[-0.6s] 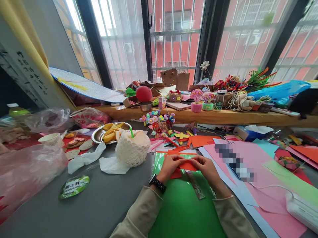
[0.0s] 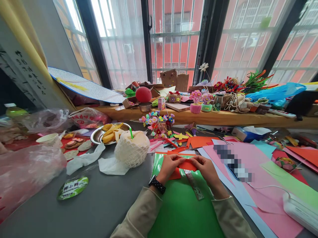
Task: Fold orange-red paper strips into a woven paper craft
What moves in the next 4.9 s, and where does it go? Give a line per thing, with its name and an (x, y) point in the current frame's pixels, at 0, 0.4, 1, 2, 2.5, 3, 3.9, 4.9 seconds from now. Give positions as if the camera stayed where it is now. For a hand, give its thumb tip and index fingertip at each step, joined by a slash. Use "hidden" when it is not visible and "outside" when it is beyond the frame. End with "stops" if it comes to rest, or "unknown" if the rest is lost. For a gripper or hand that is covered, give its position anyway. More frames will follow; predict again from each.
orange-red folded paper strip: (186, 164) (186, 165) (187, 164) (187, 166) (182, 154) (180, 153) (184, 156) (185, 156)
left hand: (185, 159)/(185, 161) (184, 158)/(185, 161) (184, 156)/(184, 159) (187, 161)/(187, 163) (180, 153)/(179, 153) (181, 156)/(179, 152) (180, 155)/(180, 154) (180, 152)/(183, 154)
right hand: (191, 159)/(189, 162) (190, 160)/(189, 161) (192, 158)/(191, 161) (191, 159)/(190, 163) (189, 161)/(188, 161) (187, 161)/(186, 163) (193, 158)/(192, 157) (195, 158)/(191, 153)

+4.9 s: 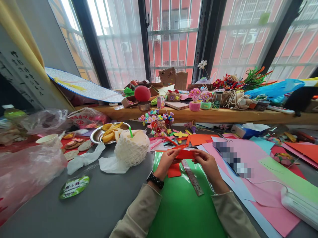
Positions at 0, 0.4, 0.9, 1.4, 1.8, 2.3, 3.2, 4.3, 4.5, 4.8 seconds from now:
left hand: (180, 150)/(182, 152) (181, 151)/(183, 153) (183, 154)/(183, 154) (185, 156)/(185, 154) (185, 156)/(185, 156) (185, 156)/(184, 156) (186, 157)/(186, 158) (183, 155)/(183, 156) stops
right hand: (195, 155)/(191, 151) (194, 156)/(190, 153) (192, 155)/(190, 154) (191, 156)/(189, 156) stops

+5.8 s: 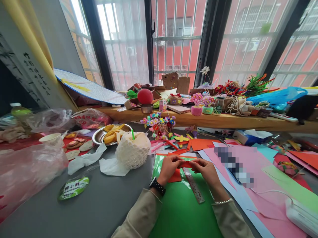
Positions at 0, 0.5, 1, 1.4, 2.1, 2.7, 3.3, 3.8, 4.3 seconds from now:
left hand: (185, 160)/(184, 163) (186, 163)/(186, 161) (185, 165)/(187, 161) (186, 163)/(184, 156) (185, 162)/(182, 156) (184, 160)/(182, 157) (184, 158)/(185, 160) (185, 159)/(185, 159) (183, 159)/(182, 154)

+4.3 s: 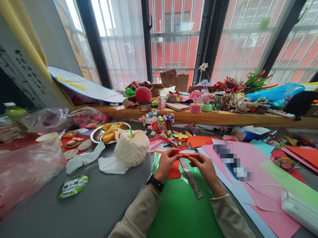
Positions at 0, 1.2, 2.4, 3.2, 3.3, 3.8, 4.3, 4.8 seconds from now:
left hand: (182, 156)/(181, 152) (181, 155)/(180, 153) (185, 160)/(187, 161) (183, 156)/(181, 150) (183, 156)/(182, 153) (184, 158)/(184, 158) (183, 156)/(183, 157) (183, 155)/(184, 155)
right hand: (190, 158)/(189, 156) (194, 157)/(191, 153) (188, 160)/(187, 162) (188, 159)/(187, 158) (188, 159)/(187, 157) (186, 161)/(186, 165) stops

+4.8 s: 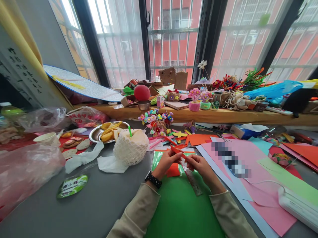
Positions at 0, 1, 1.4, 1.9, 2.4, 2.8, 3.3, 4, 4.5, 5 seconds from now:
orange-red folded paper strip: (179, 152) (177, 153) (177, 154) (178, 154) (177, 152) (170, 146) (163, 142) (160, 140) (163, 145) (163, 145)
orange-red paper piece: (173, 171) (173, 171) (173, 171) (173, 171) (173, 171) (173, 171) (171, 159) (187, 142) (179, 149) (180, 151)
left hand: (182, 154)/(183, 154) (182, 153)/(180, 156) (182, 152)/(182, 158) (182, 154)/(182, 155) (180, 152)/(180, 156) (169, 147)/(170, 140) (168, 148)/(156, 139) (168, 144)/(167, 141) (179, 150)/(179, 152) (177, 150)/(179, 155)
right hand: (187, 158)/(185, 163) (184, 161)/(183, 162) (186, 161)/(182, 161) (183, 160)/(184, 161) (186, 158)/(186, 163) (178, 175)/(176, 162) (181, 165)/(179, 165) (196, 152)/(196, 151) (188, 156)/(187, 156) (189, 159)/(184, 148)

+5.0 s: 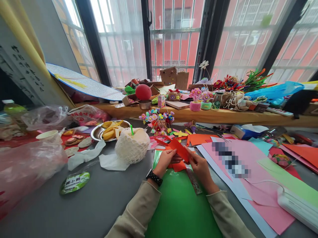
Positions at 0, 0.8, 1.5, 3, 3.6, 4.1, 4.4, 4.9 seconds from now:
orange-red folded paper strip: (164, 143) (166, 145) (181, 150) (180, 149) (180, 149) (179, 149) (179, 150) (173, 148)
orange-red paper piece: (181, 149) (179, 152) (189, 166) (191, 167) (190, 166) (188, 164) (188, 164) (185, 160)
left hand: (178, 149)/(179, 154) (179, 149)/(181, 150) (189, 162)/(191, 164) (190, 164)/(190, 166) (189, 162)/(187, 165) (187, 160)/(186, 162) (187, 158)/(185, 161) (183, 152)/(182, 155)
right hand: (189, 158)/(185, 147) (186, 158)/(182, 149) (190, 154)/(187, 155) (190, 154)/(189, 158) (190, 154)/(187, 157) (188, 155)/(187, 160) (187, 156)/(187, 161) (187, 156)/(184, 160)

